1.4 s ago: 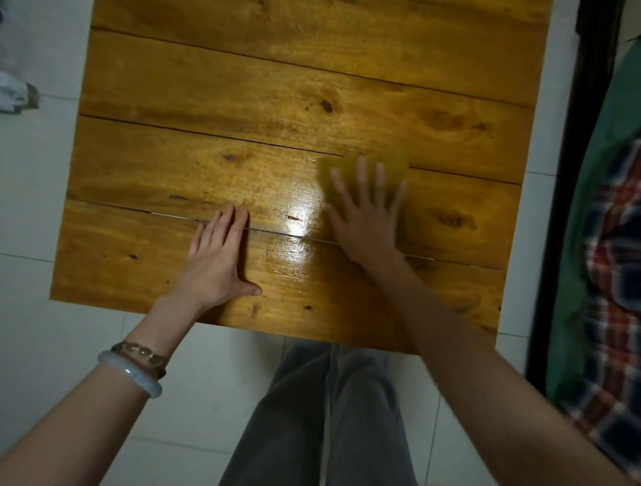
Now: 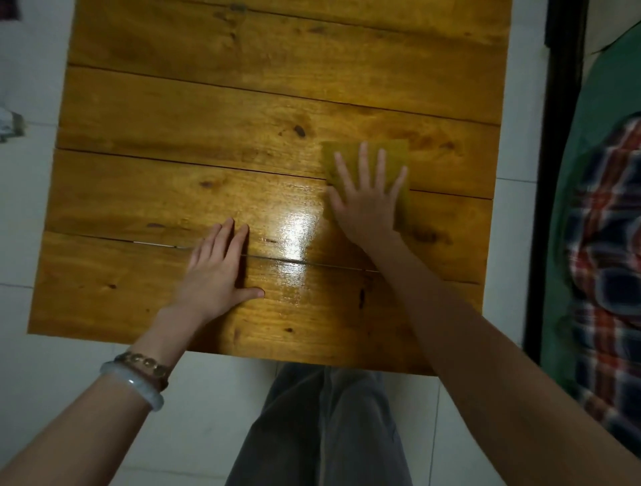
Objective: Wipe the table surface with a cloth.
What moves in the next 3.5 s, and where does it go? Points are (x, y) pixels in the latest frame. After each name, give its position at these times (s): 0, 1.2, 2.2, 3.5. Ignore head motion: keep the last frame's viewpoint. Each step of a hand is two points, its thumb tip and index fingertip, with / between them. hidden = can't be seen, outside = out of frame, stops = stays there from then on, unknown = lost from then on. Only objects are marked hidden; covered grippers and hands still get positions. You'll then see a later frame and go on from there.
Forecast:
yellow-green cloth: (366, 181) (371, 228) (370, 232) outside
left hand: (266, 292)/(242, 219) (275, 269)/(252, 217) (338, 228)/(332, 222) outside
right hand: (329, 189)/(342, 163) (339, 245)/(341, 214) (408, 210)/(409, 204) outside

